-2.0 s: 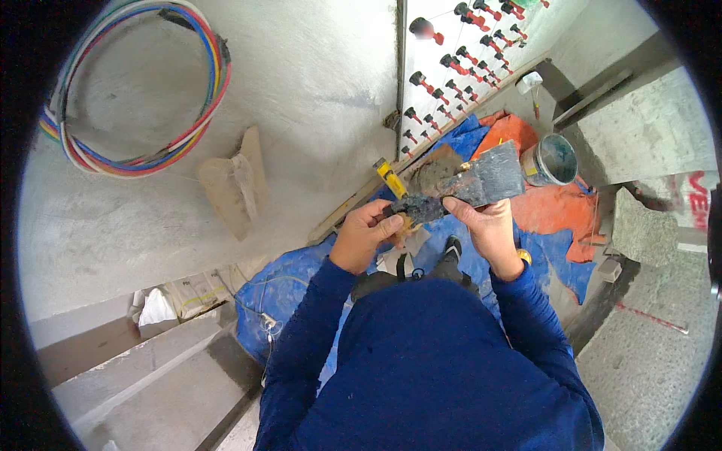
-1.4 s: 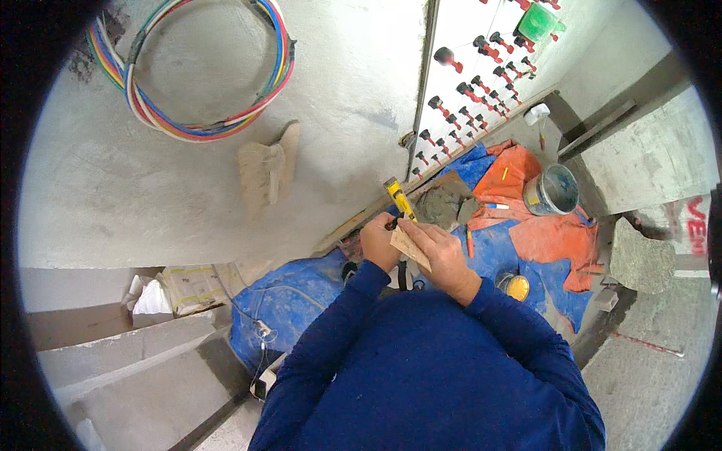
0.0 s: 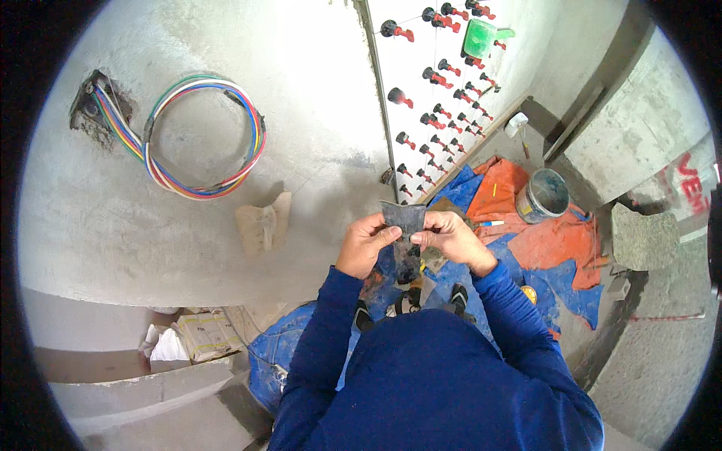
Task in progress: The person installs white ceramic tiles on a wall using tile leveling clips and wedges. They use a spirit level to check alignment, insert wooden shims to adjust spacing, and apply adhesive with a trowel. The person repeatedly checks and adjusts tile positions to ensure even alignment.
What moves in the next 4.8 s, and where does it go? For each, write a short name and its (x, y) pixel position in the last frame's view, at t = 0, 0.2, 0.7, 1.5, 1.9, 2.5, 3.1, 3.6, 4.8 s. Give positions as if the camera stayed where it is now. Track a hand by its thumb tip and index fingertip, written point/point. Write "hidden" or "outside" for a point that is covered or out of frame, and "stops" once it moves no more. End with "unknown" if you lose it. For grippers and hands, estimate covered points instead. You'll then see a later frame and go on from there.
dark-faced wooden shim strip: (406, 237) (408, 239) (414, 224) (418, 264) (363, 273) (383, 269) (382, 237) (387, 223) (383, 232)
dark-faced wooden offcut: hidden (396, 234) (397, 225) (329, 295) hidden hidden hidden hidden hidden
left hand: (397, 229)/(402, 222) (398, 228)/(408, 217) (394, 224)/(389, 226) (312, 300)/(307, 295) (354, 270)/(355, 266) (374, 262)/(382, 256) (377, 241)/(383, 238) (375, 228)/(376, 214) (373, 217)/(386, 216)
right hand: (411, 239)/(404, 233) (409, 240)/(399, 235) (414, 208)/(423, 210) (421, 254)/(427, 249) (372, 273)/(373, 265) (388, 268)/(388, 273) (389, 241)/(398, 229) (400, 233)/(410, 244) (395, 246)/(399, 231)

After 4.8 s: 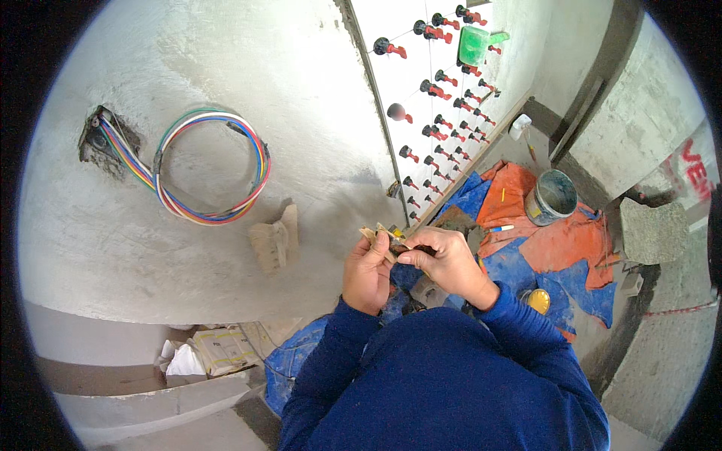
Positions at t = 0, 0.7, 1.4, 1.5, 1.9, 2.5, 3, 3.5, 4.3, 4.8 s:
dark-faced wooden shim strip: (389, 247) (413, 253) (406, 268) (409, 267) (399, 238) (397, 251) (413, 257) (407, 259) (390, 248) (380, 246)
left hand: (379, 233)/(392, 231) (394, 247)/(406, 242) (407, 270)/(403, 261) (405, 269)/(401, 262) (394, 235)/(390, 237) (384, 227)/(392, 225) (401, 238)/(407, 226) (403, 261)/(410, 249) (396, 275)/(391, 226) (377, 245)/(385, 231)
right hand: (401, 260)/(405, 245) (407, 261)/(419, 243) (419, 271)/(421, 250) (420, 269)/(423, 252) (412, 250)/(414, 238) (409, 249)/(408, 222) (422, 227)/(421, 225) (416, 228)/(417, 227) (418, 233)/(412, 214) (406, 249)/(404, 241)

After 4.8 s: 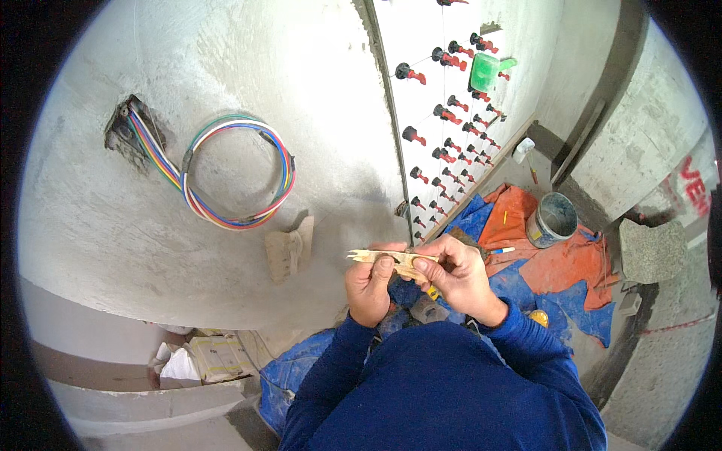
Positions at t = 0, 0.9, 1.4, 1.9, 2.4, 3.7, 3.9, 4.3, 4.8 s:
dark-faced wooden shim strip: (393, 260) (411, 253) (418, 256) (408, 248) (410, 219) outside outside outside outside
left hand: (390, 259)/(397, 247) (415, 265)/(407, 235) (409, 260)/(400, 243) (398, 242)/(396, 238) (398, 216)/(398, 210) outside outside outside outside
right hand: (416, 264)/(415, 257) (418, 243)/(420, 242) (425, 243)/(411, 241) (417, 249)/(410, 230) (415, 216)/(416, 208) outside outside outside outside

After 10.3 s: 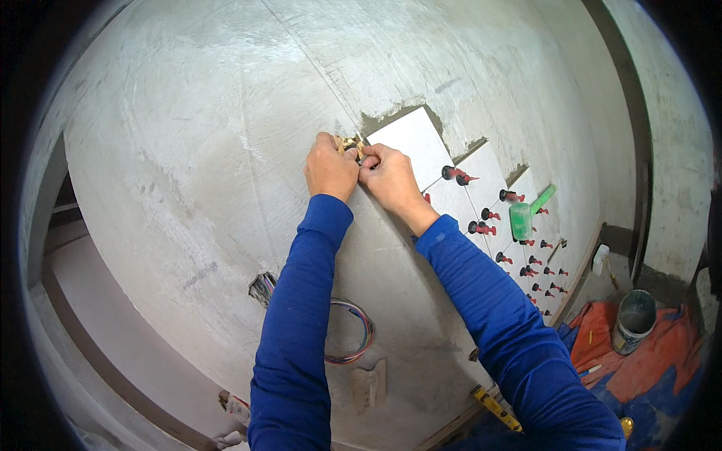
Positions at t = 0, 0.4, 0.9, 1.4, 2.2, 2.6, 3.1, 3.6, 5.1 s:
left hand: (352, 151)/(335, 147) (352, 152)/(334, 149) (352, 150)/(331, 142) (349, 148)/(335, 136) (345, 160)/(362, 144) stops
right hand: (364, 166)/(366, 152) (364, 165)/(366, 155) (359, 165)/(361, 162) (358, 169)/(362, 159) (361, 166)/(365, 162) (362, 165)/(366, 163) (363, 164)/(367, 163) (363, 174)/(377, 163) (361, 168)/(365, 162)

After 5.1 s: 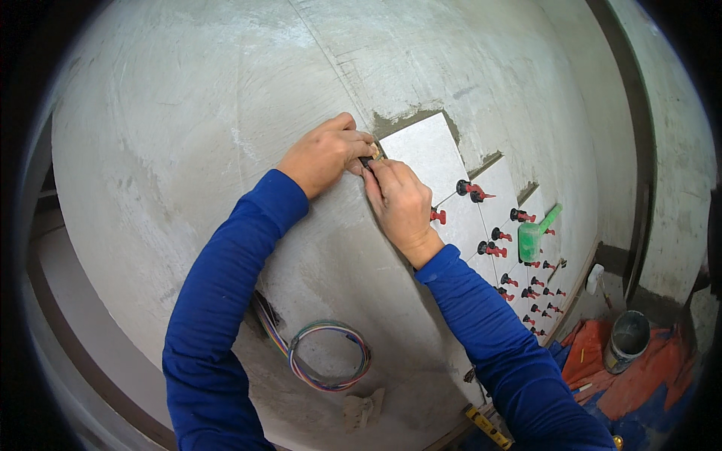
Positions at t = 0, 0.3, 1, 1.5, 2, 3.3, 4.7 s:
left hand: (356, 167)/(374, 148) (357, 165)/(373, 147) (359, 161)/(374, 143) (356, 161)/(366, 143) (356, 160)/(366, 141) (358, 161)/(362, 135) (305, 449)/(308, 438)
right hand: (368, 175)/(375, 169) (367, 174)/(371, 168) (369, 174)/(372, 169) (368, 173)/(373, 168) (369, 173)/(373, 168) (417, 208)/(423, 185) (441, 292)/(451, 282)

